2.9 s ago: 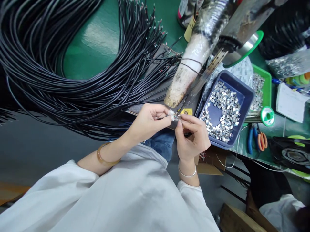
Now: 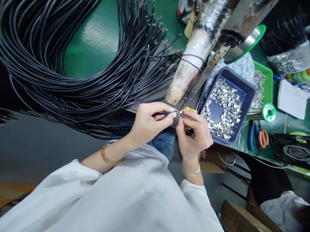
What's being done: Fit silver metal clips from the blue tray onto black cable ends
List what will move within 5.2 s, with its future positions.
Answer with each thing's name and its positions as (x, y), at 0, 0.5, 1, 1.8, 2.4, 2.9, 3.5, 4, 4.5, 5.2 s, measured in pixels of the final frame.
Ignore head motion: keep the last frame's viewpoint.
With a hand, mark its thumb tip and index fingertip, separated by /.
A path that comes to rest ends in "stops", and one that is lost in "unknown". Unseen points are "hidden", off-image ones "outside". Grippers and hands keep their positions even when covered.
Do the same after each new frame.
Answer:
black cable: (162, 113) (163, 117) (162, 128) (161, 128) (162, 116) (161, 116) (146, 115) hidden hidden hidden
black cable: hidden hidden hidden hidden hidden hidden hidden (112, 93) (154, 136) (164, 121)
silver metal clip: (179, 113) (179, 116) (178, 130) (177, 122) (179, 115) (178, 115) hidden hidden hidden hidden
thin silver solder wire: (229, 164) (230, 163) (227, 169) (225, 169) (230, 166) (230, 164) (231, 168) hidden hidden (230, 174)
left hand: (174, 115)/(177, 116) (172, 118)/(177, 120) (174, 131)/(168, 141) (170, 127)/(176, 127) (178, 117)/(175, 119) (176, 118)/(177, 119) (158, 114)/(160, 113) (117, 89)/(123, 84) (165, 144)/(173, 142) (174, 126)/(174, 126)
right hand: (179, 120)/(180, 121) (181, 122)/(182, 122) (185, 138)/(186, 138) (199, 129)/(200, 126) (180, 120)/(180, 121) (178, 122)/(180, 123) (197, 126)/(200, 128) (231, 140)/(243, 138) (223, 116)/(223, 119) (193, 125)/(195, 129)

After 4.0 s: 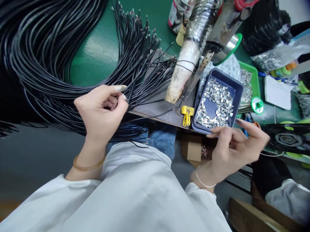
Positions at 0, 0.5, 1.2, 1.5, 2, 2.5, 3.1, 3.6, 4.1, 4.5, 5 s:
black cable: (119, 97) (159, 131) (165, 118) (165, 119) (165, 119) (166, 127) (163, 123) (162, 122) (162, 115) (164, 113) (164, 112)
silver metal clip: hidden hidden (190, 116) (179, 119) (181, 118) (178, 128) (176, 122) (175, 121) (176, 115) (178, 111) (178, 111)
thin silver solder wire: hidden hidden (227, 157) (229, 157) (228, 157) (227, 156) (226, 155) (224, 154) (225, 153) (225, 150) (226, 149)
left hand: (122, 93)/(129, 88) (169, 137)/(176, 135) (175, 122)/(175, 122) (178, 123)/(177, 123) (178, 123)/(176, 124) (180, 132)/(176, 136) (177, 124)/(175, 126) (176, 124)/(173, 125) (175, 117)/(175, 119) (177, 115)/(176, 116) (177, 114)/(176, 116)
right hand: (225, 129)/(235, 127) (217, 111)/(218, 114) (191, 120)/(193, 123) (180, 122)/(180, 123) (184, 122)/(183, 121) (180, 127)/(178, 127) (179, 127)/(178, 122) (182, 129)/(182, 126) (179, 123)/(179, 124) (179, 120)/(181, 121) (179, 120)/(180, 121)

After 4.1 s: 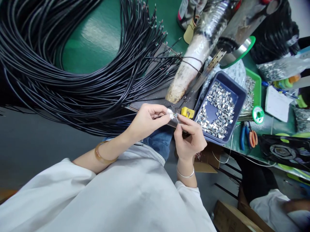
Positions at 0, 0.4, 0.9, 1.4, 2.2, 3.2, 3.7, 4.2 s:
black cable: (160, 115) (163, 112) (163, 112) (162, 113) (162, 114) (161, 115) (170, 124) (165, 130)
thin silver solder wire: (223, 163) (224, 159) (225, 159) (225, 158) (226, 157) (225, 155) (225, 158) (223, 162)
left hand: (174, 118)/(173, 120) (177, 117)/(176, 118) (176, 115)/(175, 118) (176, 116)/(175, 118) (174, 118)/(175, 120) (172, 115)/(176, 116) (169, 129)/(176, 122) (167, 134)/(173, 125)
right hand: (177, 125)/(178, 126) (178, 122)/(180, 123) (178, 122)/(179, 123) (178, 121)/(179, 121) (178, 122)/(179, 123) (176, 120)/(178, 120) (176, 129)/(178, 123) (168, 131)/(167, 132)

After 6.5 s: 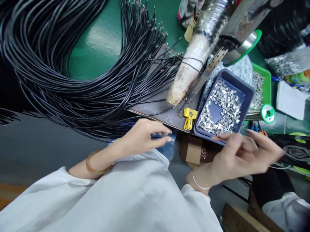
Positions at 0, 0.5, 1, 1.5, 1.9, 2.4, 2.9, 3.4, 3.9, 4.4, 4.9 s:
black cable: hidden (165, 115) (171, 154) (163, 120) (163, 126) (166, 125) (162, 122) (162, 117) (166, 115) stops
silver metal clip: hidden hidden (226, 118) (181, 121) (180, 123) (178, 126) (179, 122) (178, 118) (179, 114) stops
thin silver solder wire: hidden hidden hidden (231, 174) (232, 172) (231, 171) (229, 170) (231, 167) (231, 164) stops
left hand: (168, 135)/(169, 135) (164, 114)/(164, 114) (178, 156)/(178, 157) (179, 127)/(175, 126) (178, 127)/(178, 128) (179, 126)/(174, 132) (180, 126)/(175, 126) (176, 119)/(176, 122) (177, 117)/(176, 120) stops
right hand: (235, 135)/(244, 134) (209, 118)/(211, 119) (226, 117)/(229, 122) (185, 124)/(183, 125) (182, 124)/(180, 125) (181, 126)/(179, 126) (184, 130)/(185, 129) (178, 125)/(179, 126) (180, 121)/(181, 121) stops

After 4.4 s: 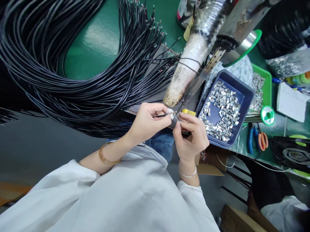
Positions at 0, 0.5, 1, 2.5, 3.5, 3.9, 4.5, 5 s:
black cable: (161, 115) (161, 116) (162, 117) (160, 116) (158, 126) (157, 121) stops
silver metal clip: (176, 115) (177, 116) (178, 116) (177, 114) (175, 123) (175, 119) stops
left hand: (174, 118)/(175, 120) (174, 118)/(174, 121) (175, 120)/(173, 123) (171, 116)/(174, 119) (171, 126)/(171, 129) (171, 122)/(172, 125) (168, 118)/(174, 120) (174, 120)/(175, 122)

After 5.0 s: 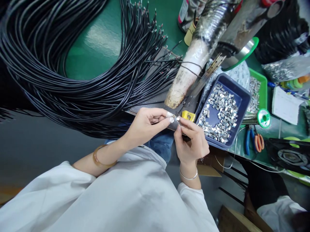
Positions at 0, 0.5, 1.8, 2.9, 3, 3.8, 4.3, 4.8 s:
black cable: hidden hidden hidden (121, 102) (117, 107) (157, 128) (160, 173) (165, 122)
silver metal clip: hidden hidden hidden hidden hidden hidden (217, 118) (181, 123)
thin silver solder wire: (227, 168) (227, 165) (229, 165) hidden hidden hidden (229, 172) (230, 174)
left hand: (175, 121)/(176, 124) (175, 119)/(176, 121) (175, 120)/(176, 123) (128, 102)/(134, 94) (122, 107)/(128, 100) (172, 138)/(171, 134) (172, 179)/(173, 187) (180, 132)/(174, 130)
right hand: (177, 126)/(178, 129) (177, 124)/(178, 124) (176, 126)/(178, 128) (220, 152)/(233, 142) (219, 137)/(227, 133) (214, 118)/(215, 119) (217, 118)/(219, 123) (184, 128)/(182, 128)

